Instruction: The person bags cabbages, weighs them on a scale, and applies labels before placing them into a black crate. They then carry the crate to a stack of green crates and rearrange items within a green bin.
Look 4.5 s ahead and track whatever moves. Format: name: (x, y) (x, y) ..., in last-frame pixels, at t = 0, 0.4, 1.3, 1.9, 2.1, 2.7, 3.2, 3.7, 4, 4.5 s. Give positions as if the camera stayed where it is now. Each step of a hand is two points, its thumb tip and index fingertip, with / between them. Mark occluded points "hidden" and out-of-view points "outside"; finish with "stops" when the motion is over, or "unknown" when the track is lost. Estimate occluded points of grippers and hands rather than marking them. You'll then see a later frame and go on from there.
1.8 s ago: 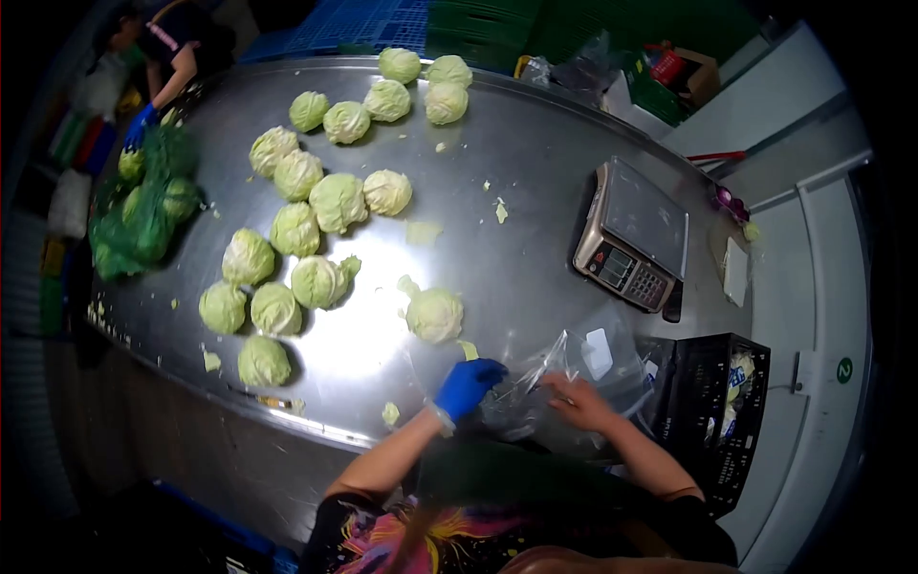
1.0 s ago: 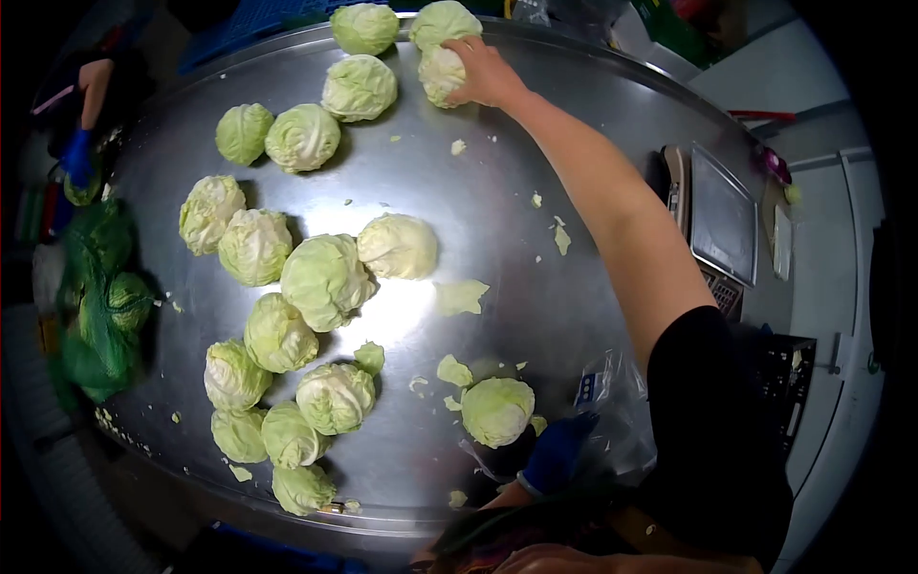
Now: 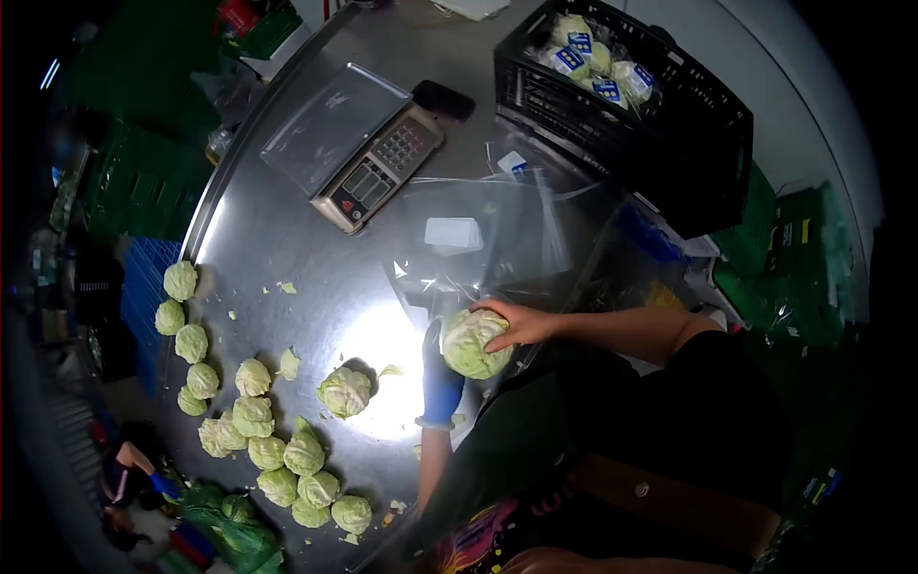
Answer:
pale green cabbage: (476, 343) (492, 320) (498, 379) (498, 379) (498, 379) (498, 379) (492, 379) (483, 392) (478, 378) (550, 230)
clear plastic bag with label: (448, 291) (497, 305) (525, 394) (532, 401) (533, 412) (525, 407) (496, 387) (481, 397) (482, 381) (551, 221)
left hand: (465, 354)/(438, 324) (499, 357)/(493, 312) (541, 434)/(511, 430) (544, 443)/(527, 432) (542, 442)/(517, 435) (531, 451)/(505, 447) (484, 422)/(499, 412) (478, 425)/(446, 417) (459, 394)/(454, 377) (535, 320)/(517, 273)
right hand: (485, 353)/(466, 318) (514, 340)/(509, 314) (582, 403)/(571, 395) (575, 453)/(568, 448) (599, 454)/(595, 446) (574, 350)/(546, 343) (495, 334)/(503, 331) (513, 394)/(471, 393) (474, 370)/(461, 349) (570, 185)/(548, 200)

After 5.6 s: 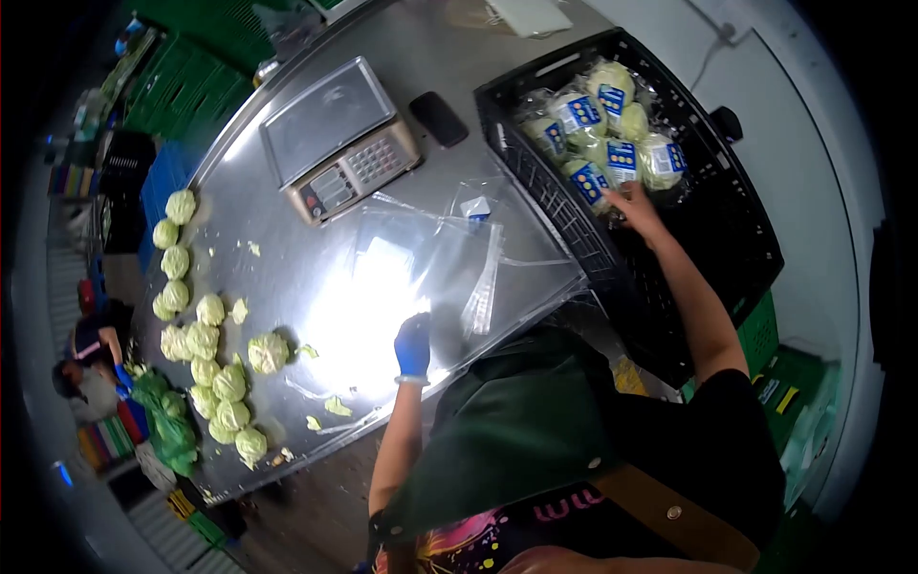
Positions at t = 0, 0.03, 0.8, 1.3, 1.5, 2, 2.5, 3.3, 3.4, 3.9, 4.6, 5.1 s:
pale green cabbage: (617, 162) (615, 162) (582, 217) hidden hidden hidden hidden hidden hidden hidden hidden hidden
clear plastic bag with label: (620, 159) (618, 159) (584, 216) hidden hidden hidden hidden hidden hidden hidden hidden hidden
pale green cabbage: (268, 353) (268, 353) (268, 353) (262, 357) (259, 341) (283, 141) (296, 145) stops
large pale green cabbage: (202, 340) (202, 340) (202, 340) (202, 340) (202, 340) (202, 340) (202, 340) (218, 337) (221, 342) (294, 356) (394, 362) (374, 366)
clear plastic bag with label: (384, 294) (385, 294) (351, 345) (325, 358) (314, 367) (268, 335) (305, 330) (305, 337) (299, 337) (335, 316) (311, 380) (310, 389)
left hand: (428, 324)/(427, 316) (430, 318)/(428, 310) (371, 360)/(369, 354) (365, 383)/(361, 371) (353, 388)/(351, 380) (285, 360)/(282, 353) (330, 358)/(332, 351) (332, 358)/(332, 348) (326, 358)/(327, 348) (335, 363)/(327, 348) (362, 409)/(328, 375) (336, 414)/(320, 389)
right hand: (607, 188)/(625, 178) (613, 186)/(631, 172) (397, 357)/(398, 338) (271, 379)/(240, 364) (259, 360)/(236, 335) (273, 171)/(251, 139) (217, 317)/(193, 306) (206, 350)/(197, 329) (206, 353)/(198, 334) (256, 329)/(259, 348) (350, 367)/(361, 352) (349, 393)/(353, 363)

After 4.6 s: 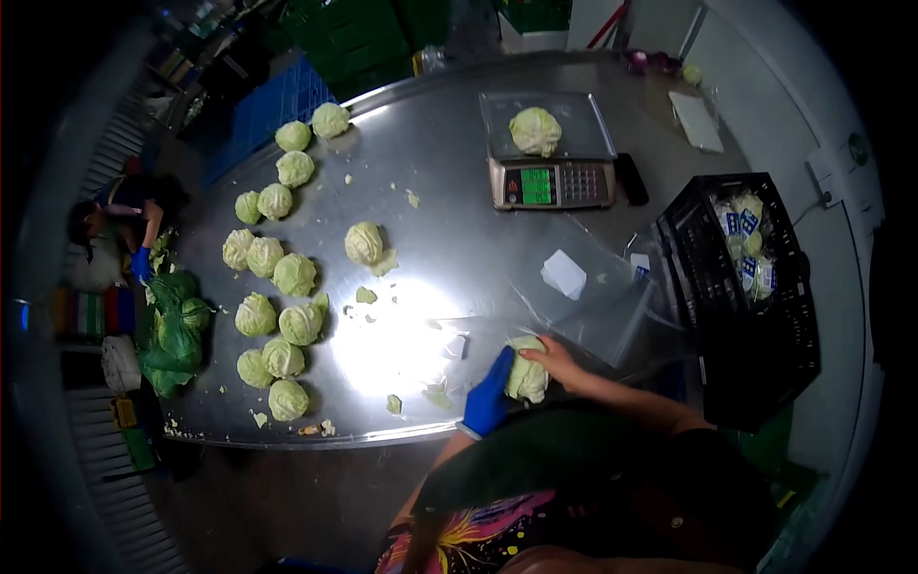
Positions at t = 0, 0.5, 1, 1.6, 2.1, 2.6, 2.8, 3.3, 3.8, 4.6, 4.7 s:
large pale green cabbage: (526, 369) (501, 367) (472, 362) (490, 377) (490, 377) (490, 377) (490, 377) (490, 377) (490, 377) (500, 396) (492, 398)
clear plastic bag with label: (476, 352) (465, 360) (449, 369) (470, 408) (508, 426) (504, 421) (496, 418) (504, 432) (479, 391) (490, 397) (485, 401)
left hand: (520, 399)/(504, 352) (479, 398)/(486, 363) (459, 413)/(467, 376) (421, 418)/(423, 389) (477, 461)/(457, 443) (487, 455)/(479, 440) (481, 461)/(468, 442) (473, 464)/(452, 445) (424, 411)/(432, 399) (454, 405)/(460, 405) (455, 411)/(458, 409)
right hand: (523, 353)/(525, 343) (504, 379)/(513, 352) (491, 371)/(482, 339) (493, 366)/(485, 350) (553, 424)/(541, 410) (511, 491)/(509, 482) (550, 492)/(550, 483) (562, 420)/(543, 406) (508, 334)/(493, 339) (498, 378)/(493, 352) (494, 416)/(472, 386)

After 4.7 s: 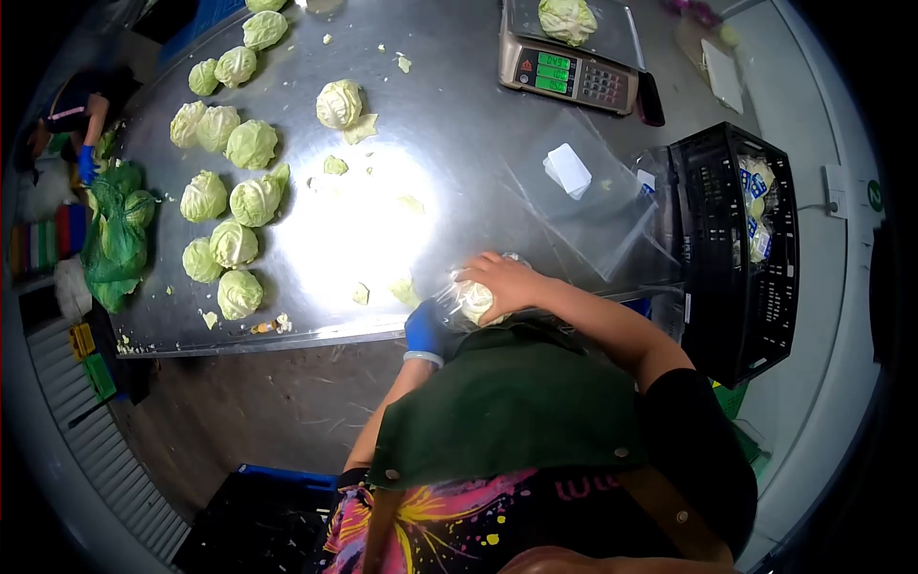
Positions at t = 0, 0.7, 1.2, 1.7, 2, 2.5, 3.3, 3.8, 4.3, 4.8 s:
large pale green cabbage: (478, 294) (509, 256) (755, 243) (763, 283) (753, 285) stops
clear plastic bag with label: (469, 297) (506, 253) (765, 249) (766, 284) (754, 287) stops
pale green cabbage: (240, 294) (240, 294) (240, 294) (240, 294) (240, 294) (240, 294) (235, 296) (285, 294) (473, 251) (524, 253)
clear plastic bag with label: hidden hidden hidden (589, 194) (584, 200) (590, 231) (415, 221) (428, 216) (431, 243) (511, 227)
left hand: (432, 306)/(435, 303) (488, 258)/(482, 252) (714, 276)/(715, 235) (600, 233)/(599, 223) (622, 242)/(613, 233) (599, 228)/(600, 221) (407, 268)/(404, 245) (407, 263)/(410, 246) (446, 269)/(431, 228) (511, 282)/(516, 238)
right hand: (484, 317)/(462, 279) (545, 225)/(514, 237) (792, 271)/(775, 244) (764, 292)/(767, 288) (760, 289)/(763, 295) (616, 270)/(615, 243) (225, 316)/(231, 269) (259, 274)/(264, 290) (479, 271)/(485, 217) (527, 270)/(554, 238)

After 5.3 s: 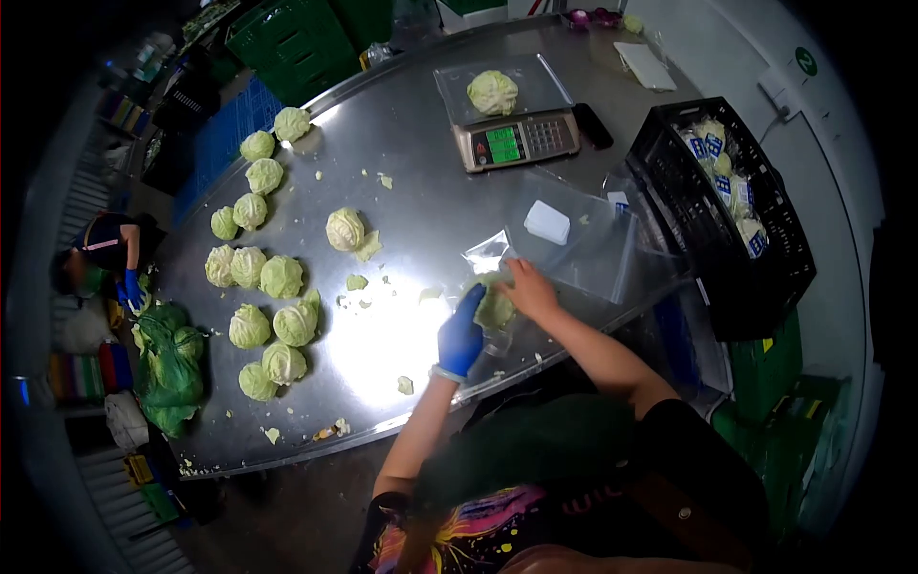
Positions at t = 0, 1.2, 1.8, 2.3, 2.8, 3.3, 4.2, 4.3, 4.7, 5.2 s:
pale green cabbage: (491, 301) (500, 370) (500, 370) (500, 370) (500, 370) (500, 370) (477, 366) (476, 358) (506, 297) (571, 111)
clear plastic bag with label: (489, 290) (513, 396) (531, 406) (516, 404) (513, 404) (508, 399) (475, 372) (475, 361) (504, 294) (567, 104)
left hand: (472, 323)/(478, 290) (513, 436)/(510, 419) (511, 447)/(509, 432) (504, 446)/(501, 432) (499, 458)/(485, 435) (494, 430)/(492, 416) (452, 376)/(432, 357) (471, 362)/(455, 343) (482, 297)/(482, 294) (509, 117)/(473, 90)
right hand: (505, 287)/(510, 265) (547, 451)/(539, 435) (529, 478)/(527, 464) (523, 467)/(521, 460) (668, 392)/(672, 384) (537, 379)/(534, 373) (502, 382)/(460, 355) (494, 374)/(460, 338) (537, 268)/(515, 283) (595, 101)/(575, 107)

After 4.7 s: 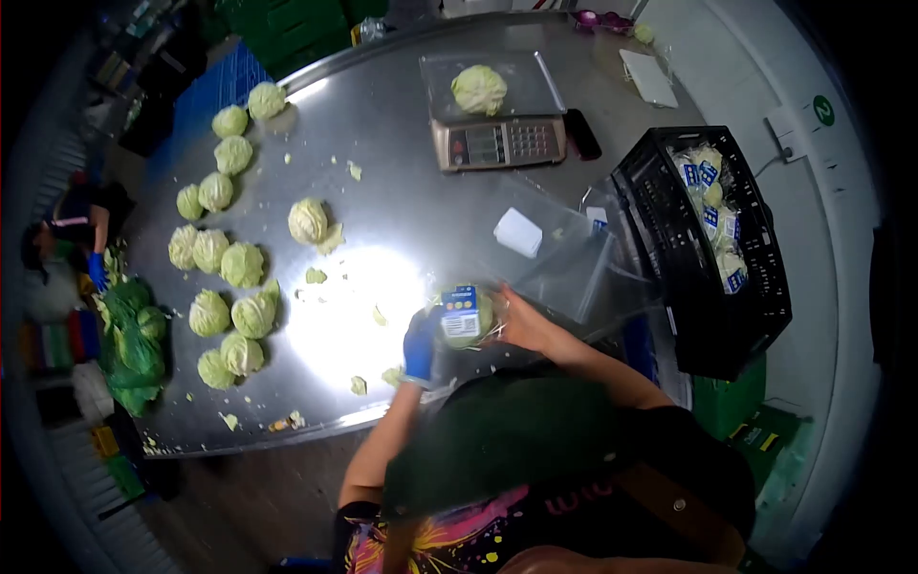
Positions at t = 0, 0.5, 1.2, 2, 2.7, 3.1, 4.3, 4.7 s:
pale green cabbage: (478, 89) (478, 89) (402, 110) (450, 268) (491, 270) (495, 277) (403, 313) (390, 313)
pale green cabbage: (465, 314) (562, 123) (538, 73) (582, 73) (715, 278) (737, 245) hidden hidden
clear plastic bag with label: (462, 311) (558, 115) (535, 70) (584, 69) (715, 278) (740, 248) hidden hidden
pale green cabbage: (241, 353) (241, 353) (241, 353) hidden hidden hidden (241, 360) (348, 300)
left hand: (439, 313)/(440, 307) (492, 122)/(455, 88) (391, 113)/(407, 98) (441, 269)/(445, 256) (498, 279)/(486, 263) (485, 284)/(485, 272) (229, 369)/(230, 364) (309, 320)/(319, 297)
right hand: (500, 288)/(475, 299) (590, 115)/(567, 117) (559, 71)/(572, 40) (595, 66)/(572, 67) (724, 273)/(719, 276) (655, 240)/(656, 213) (421, 330)/(403, 285) (376, 301)/(365, 256)

